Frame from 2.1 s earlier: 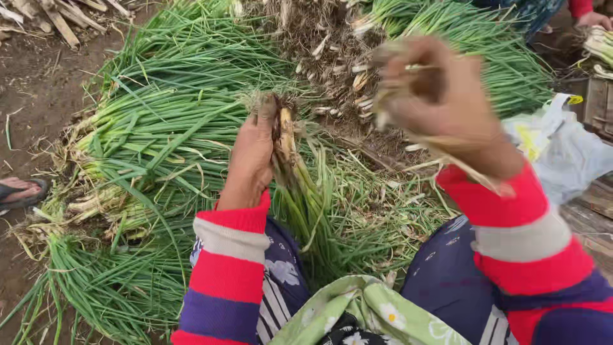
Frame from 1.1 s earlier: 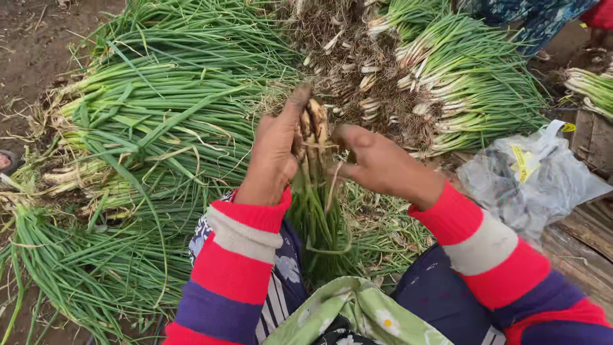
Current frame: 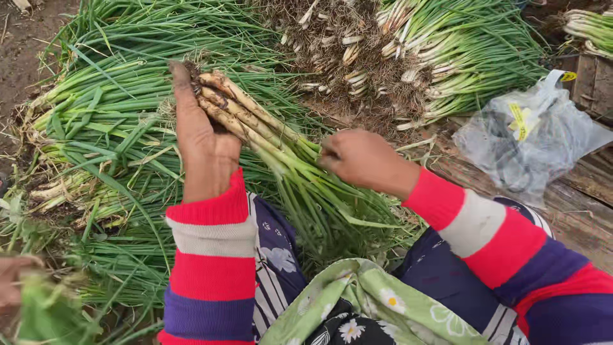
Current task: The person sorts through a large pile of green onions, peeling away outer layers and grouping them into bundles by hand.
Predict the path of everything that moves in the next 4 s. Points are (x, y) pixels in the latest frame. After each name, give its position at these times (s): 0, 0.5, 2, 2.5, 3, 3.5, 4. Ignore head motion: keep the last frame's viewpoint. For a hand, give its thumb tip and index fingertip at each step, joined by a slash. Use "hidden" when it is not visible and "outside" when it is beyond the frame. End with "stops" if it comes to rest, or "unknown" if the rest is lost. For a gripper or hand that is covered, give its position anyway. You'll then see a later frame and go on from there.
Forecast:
bunch of green onions: (285, 158) (295, 158) (302, 162) (299, 158) (308, 162) (319, 173) (329, 193)
left hand: (177, 72)/(201, 79) (192, 79)/(222, 87) (217, 89)/(236, 109) (210, 92)/(228, 114) (222, 97)/(236, 118) (282, 86)/(275, 117) (281, 92)/(302, 106)
right hand: (322, 167)/(334, 168) (325, 155)/(335, 162) (318, 143)/(324, 150) (324, 144)/(325, 152) (320, 150)/(322, 155) (393, 79)/(381, 84) (315, 153)/(311, 120)

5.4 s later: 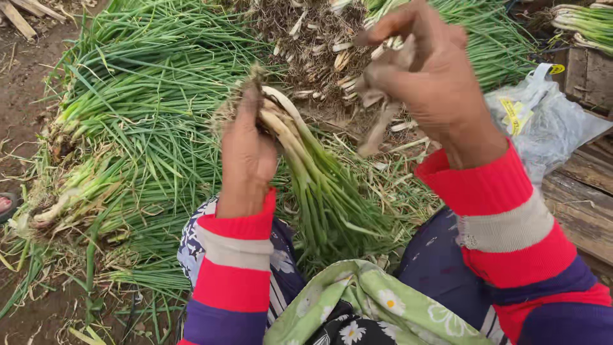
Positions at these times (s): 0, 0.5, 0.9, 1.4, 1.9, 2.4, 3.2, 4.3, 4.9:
bunch of green onions: (311, 168) (293, 159) (273, 154) (269, 164) (277, 164) (306, 173) (315, 183) (338, 165) (318, 185)
left hand: (254, 93)/(262, 97) (181, 88)/(210, 82) (147, 99)/(177, 89) (150, 108)/(176, 101) (166, 106)/(194, 86) (250, 104)/(265, 101) (300, 97)/(287, 107) (299, 52)/(256, 30) (310, 95)/(284, 81)
right hand: (367, 78)/(373, 64) (334, 162)/(336, 162) (319, 187)/(320, 174) (322, 165)/(322, 167) (304, 173)/(315, 177) (361, 82)/(368, 99) (319, 134)/(319, 147) (348, 108)/(347, 87) (308, 141)/(322, 132)

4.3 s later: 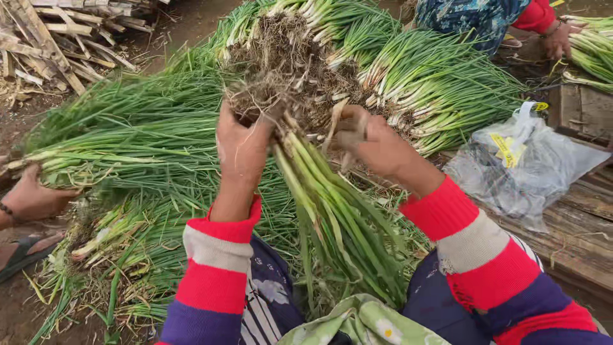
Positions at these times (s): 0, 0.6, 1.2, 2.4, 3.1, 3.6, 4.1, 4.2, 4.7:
bunch of green onions: (326, 196) (312, 215) (305, 221) (293, 230) (280, 227) (290, 221) (299, 215) (306, 232) (289, 244)
left hand: (287, 109)/(256, 94) (301, 140)/(282, 129) (293, 141)/(280, 137) (265, 140)/(244, 145) (245, 158)/(223, 165) unknown
right hand: (333, 149)/(334, 131) (303, 177)/(317, 169) (355, 108)/(360, 123) (312, 226)/(323, 222) (313, 213)/(326, 207) unknown

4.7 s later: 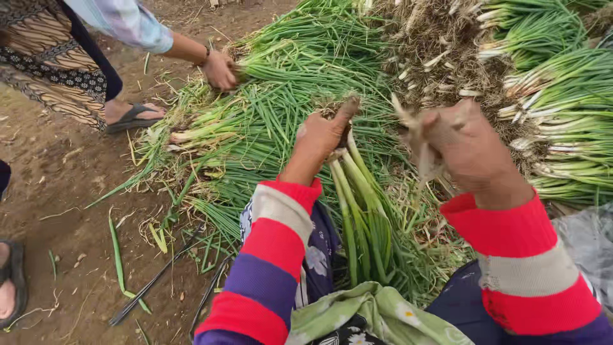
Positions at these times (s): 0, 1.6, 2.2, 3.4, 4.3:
bunch of green onions: (362, 206) (332, 195) (366, 186) (428, 179) (424, 180)
left hand: (355, 105)/(336, 131) (335, 94)/(347, 119) (350, 99)/(349, 112) (415, 139)/(416, 123) (414, 131)/(402, 113)

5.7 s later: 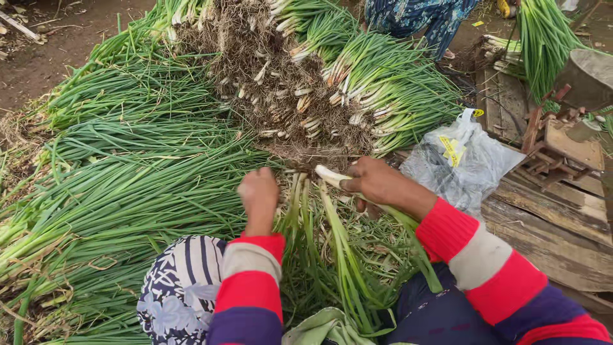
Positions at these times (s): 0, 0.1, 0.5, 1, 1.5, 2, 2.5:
single green onion: (383, 206) (394, 205) (385, 206) (318, 228) (325, 232) (302, 240) (339, 239)
left hand: (273, 178)/(279, 188) (255, 172)/(260, 177) (280, 167)/(276, 177) (298, 179)/(292, 179) (315, 171)/(326, 177) (299, 170)/(325, 193) (351, 192)/(346, 181)
right hand: (343, 189)/(342, 195) (354, 187)/(353, 196) (348, 188)/(347, 195) (315, 205)/(310, 199) (316, 194)/(326, 202) (356, 161)/(362, 171) (336, 175)/(323, 162)

